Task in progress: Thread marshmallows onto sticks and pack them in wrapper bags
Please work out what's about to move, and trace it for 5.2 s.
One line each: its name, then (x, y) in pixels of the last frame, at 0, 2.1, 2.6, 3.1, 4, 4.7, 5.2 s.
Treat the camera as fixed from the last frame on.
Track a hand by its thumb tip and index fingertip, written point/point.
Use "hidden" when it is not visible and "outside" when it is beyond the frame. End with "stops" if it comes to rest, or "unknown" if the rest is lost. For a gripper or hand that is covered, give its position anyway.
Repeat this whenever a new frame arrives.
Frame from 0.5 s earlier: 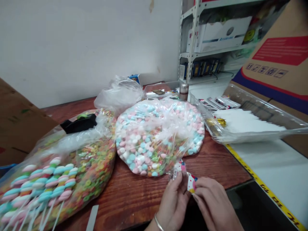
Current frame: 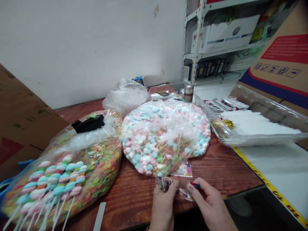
printed clear wrapper bag: (177, 187) hidden hidden hidden (169, 183) stops
packet of gold twist ties: (227, 124) (227, 124) (222, 118) (231, 126) (194, 175) (200, 179) (201, 175)
right hand: (188, 186)/(189, 195) (230, 112)/(229, 110) (224, 115)/(225, 113) (250, 122)/(253, 130) (202, 178)/(201, 186) (208, 178)/(208, 186) (211, 170)/(210, 176)

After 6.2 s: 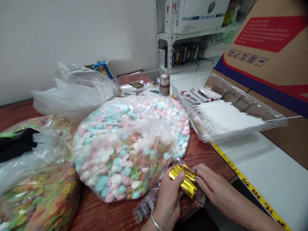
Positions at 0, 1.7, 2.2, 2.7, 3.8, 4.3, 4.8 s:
packet of gold twist ties: (185, 181) (216, 121) (208, 122) stops
small bunch of gold twist ties: hidden (230, 162) (220, 195) outside (194, 204) (191, 197) (193, 179)
left hand: (184, 172)/(182, 166) (238, 119)/(237, 113) unknown
right hand: (195, 177)/(195, 185) (245, 165)/(243, 182) (218, 183)/(208, 180) (210, 206)/(187, 203) (200, 205)/(199, 219) (198, 201)/(197, 211) (193, 177)/(188, 180)

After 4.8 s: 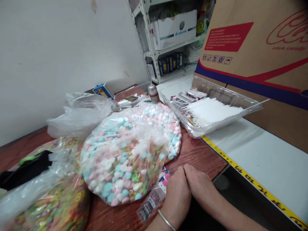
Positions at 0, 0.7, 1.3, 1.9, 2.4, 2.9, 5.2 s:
printed clear wrapper bag: (154, 200) (154, 200) (156, 197) (154, 208) (144, 210) (135, 211) hidden
small bunch of gold twist ties: (187, 174) (188, 158) (191, 161) (191, 161) (191, 161) (191, 161) hidden
left hand: (185, 176)/(190, 176) (187, 180)/(186, 164) (147, 219)/(151, 208) outside/(179, 216) (148, 202)/(151, 195) (132, 206)/(138, 207) unknown
right hand: (188, 173)/(185, 177) (199, 159)/(188, 150) (172, 192)/(167, 184) (166, 192)/(163, 191) (161, 204)/(160, 201) (164, 197)/(159, 200) outside

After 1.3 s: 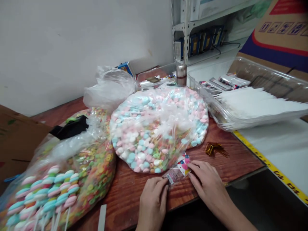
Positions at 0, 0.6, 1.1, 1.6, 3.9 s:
printed clear wrapper bag: (176, 173) (177, 181) (170, 181) (161, 179) outside
pastel marshmallow skewer: (73, 189) (73, 189) (73, 189) (73, 189) (69, 204)
left hand: (165, 188)/(169, 181) (187, 208)/(200, 195) (173, 175)/(175, 170) (157, 174)/(159, 176) outside
right hand: (192, 173)/(187, 165) (189, 171)/(185, 171) (187, 180)/(184, 178) (193, 175)/(183, 176) (50, 212)/(56, 225)

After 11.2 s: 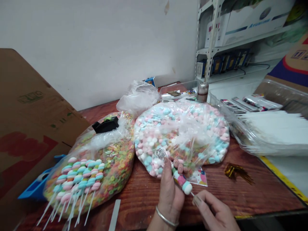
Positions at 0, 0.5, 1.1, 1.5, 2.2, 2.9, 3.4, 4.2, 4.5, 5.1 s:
printed clear wrapper bag: (169, 165) (177, 174) (178, 171) (187, 170) (187, 167) (199, 174) (196, 166) (199, 171) (195, 168) (216, 171)
pastel marshmallow skewer: (180, 179) (179, 178) (177, 171) (185, 168) (185, 164) (198, 172) (196, 166) (199, 170) (195, 167) (218, 171)
left hand: (168, 157)/(173, 159) (175, 161)/(176, 159) (178, 161)/(178, 158) (188, 173)/(192, 168) (192, 180)/(204, 180) (211, 193)/(216, 191) (207, 178)/(204, 179) (206, 183)/(201, 188) (202, 178)/(198, 184) (198, 176)/(207, 174)
right hand: (196, 198)/(197, 213) (196, 193)/(193, 206) (195, 193)/(191, 203) (195, 187)/(185, 186) (202, 184)/(200, 196) (213, 195)/(208, 203) (253, 183)/(251, 181) (235, 169)/(236, 169) (235, 162)/(236, 170) (233, 172)/(233, 182)

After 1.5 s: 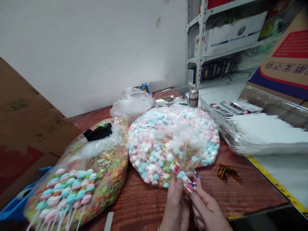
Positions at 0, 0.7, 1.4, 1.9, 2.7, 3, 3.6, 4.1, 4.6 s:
printed clear wrapper bag: (181, 175) (181, 171) (193, 178) (190, 170) (193, 174) (189, 172) (208, 173) (203, 166) (201, 164)
pastel marshmallow skewer: (180, 173) (179, 169) (192, 176) (190, 170) (193, 174) (189, 171) (210, 173) (204, 164) (201, 162)
left hand: (181, 178)/(186, 172) (186, 184)/(198, 183) (203, 196)/(208, 194) (200, 181)/(198, 182) (199, 186)/(196, 192) (195, 182)/(193, 188) (192, 180)/(200, 177) (192, 179)/(197, 170) (193, 174)/(192, 171)
right hand: (189, 191)/(180, 192) (195, 188)/(195, 200) (205, 198)/(202, 207) (243, 183)/(241, 181) (226, 170)/(228, 171) (226, 164)/(227, 171) (223, 173)/(224, 184) (204, 173)/(203, 179) (204, 173)/(203, 182)

